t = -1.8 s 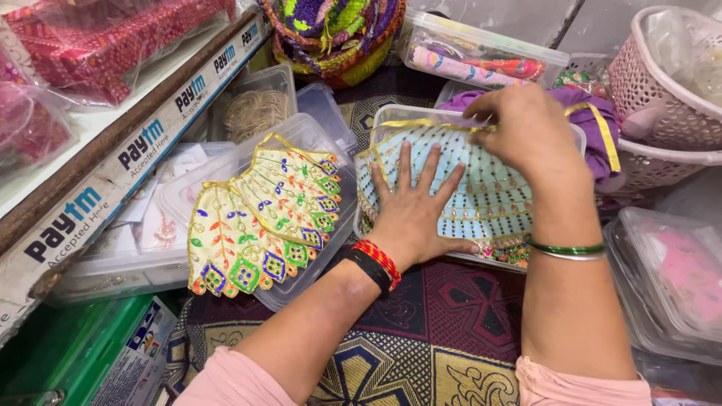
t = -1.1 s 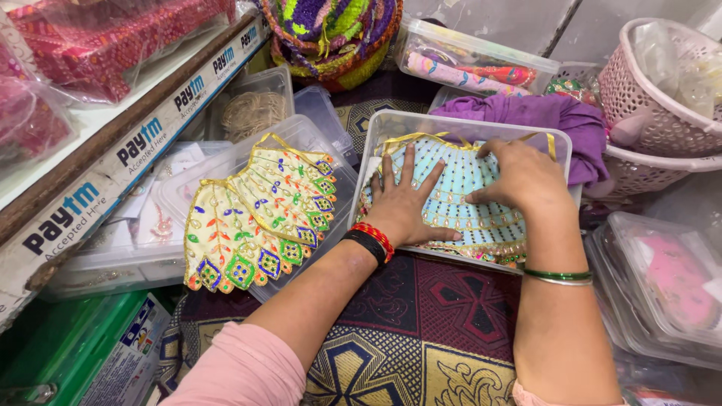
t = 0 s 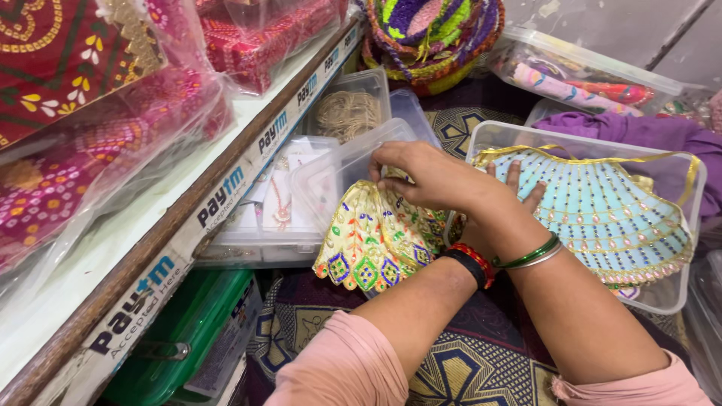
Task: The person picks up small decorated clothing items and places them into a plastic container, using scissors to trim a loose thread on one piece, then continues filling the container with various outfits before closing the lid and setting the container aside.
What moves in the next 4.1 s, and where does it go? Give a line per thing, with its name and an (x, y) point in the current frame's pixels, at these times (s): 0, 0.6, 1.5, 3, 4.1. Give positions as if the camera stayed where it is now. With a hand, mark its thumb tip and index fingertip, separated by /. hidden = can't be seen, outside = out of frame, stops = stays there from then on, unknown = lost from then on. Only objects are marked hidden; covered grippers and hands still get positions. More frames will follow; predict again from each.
cream embroidered doll dress: (378, 235) (633, 154) (586, 199) (587, 231) (564, 223)
clear plastic lid: (361, 197) (361, 197) (361, 197) (361, 197) (366, 147)
left hand: (543, 227)/(544, 182) (505, 159)/(518, 128) (533, 176)/(535, 143) (541, 208)/(537, 160) (398, 93)/(376, 77)
right hand: (385, 189)/(377, 177) (698, 72)/(705, 60) (614, 149)/(616, 138) (631, 218)/(651, 182) (565, 157)/(591, 131)

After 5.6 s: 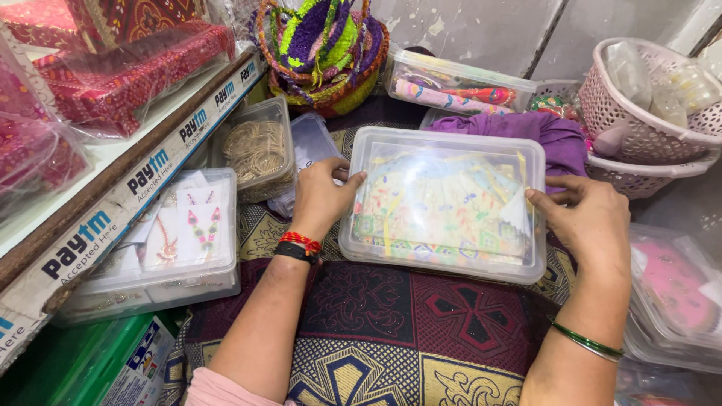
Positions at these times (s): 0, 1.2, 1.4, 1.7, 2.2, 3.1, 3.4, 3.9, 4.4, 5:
cream embroidered doll dress: (440, 211) (422, 211) (415, 216) (407, 209) (399, 154) (351, 152) (357, 151) (358, 152) (396, 148) (425, 142)
clear plastic container: (443, 209) (424, 203) (418, 207) (408, 205) (399, 180) (367, 168) (367, 166) (368, 166) (400, 163) (436, 159)
clear plastic lid: (443, 203) (425, 198) (419, 203) (408, 198) (401, 150) (367, 146) (368, 143) (369, 144) (400, 138) (436, 133)
left hand: (363, 175)/(345, 163) (320, 124)/(320, 151) (317, 126)/(315, 152) (310, 144)/(309, 162) (301, 145)/(308, 157) (422, 205)/(415, 155) (412, 196)/(406, 152) (409, 198)/(406, 157) (362, 192)/(343, 154) (369, 195)/(344, 135)
right hand: (531, 195)/(551, 180) (544, 148)/(542, 144) (533, 149)/(531, 147) (504, 168)/(501, 187) (510, 165)/(494, 177) (440, 196)/(456, 155) (432, 190)/(426, 157) (442, 184)/(435, 165) (471, 164)/(474, 139) (463, 167)/(468, 151)

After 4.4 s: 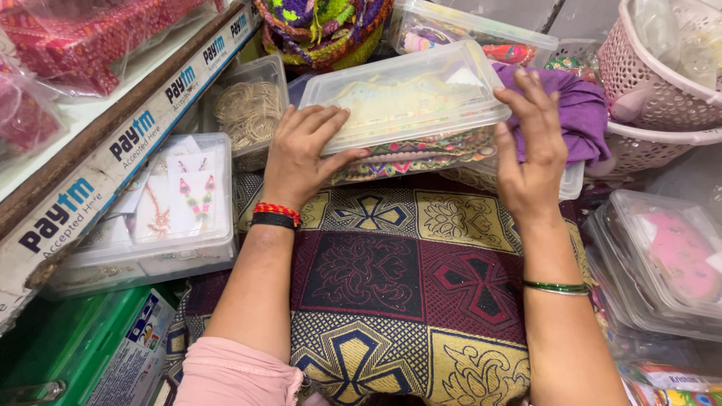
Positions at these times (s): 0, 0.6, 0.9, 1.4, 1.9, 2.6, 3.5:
cream embroidered doll dress: (400, 109) (431, 102) (443, 98) (433, 104) (300, 163) (300, 163) hidden
clear plastic container: (404, 126) (442, 122) (450, 121) (437, 121) (295, 173) stops
clear plastic lid: (404, 99) (443, 93) (451, 92) (439, 92) (297, 159) stops
purple cloth: (558, 115) (558, 115) (558, 115) (558, 115) (558, 115) outside outside
left hand: (366, 156)/(344, 112) (375, 159)/(345, 88) (384, 151)/(375, 94) (395, 158)/(395, 100) (626, 202)/(598, 144) outside (632, 200)/(610, 209)
right hand: (492, 122)/(498, 92) (482, 126)/(489, 106) (503, 122)/(517, 100) (461, 158)/(500, 99) (443, 126)/(472, 80) outside (670, 240)/(707, 234)

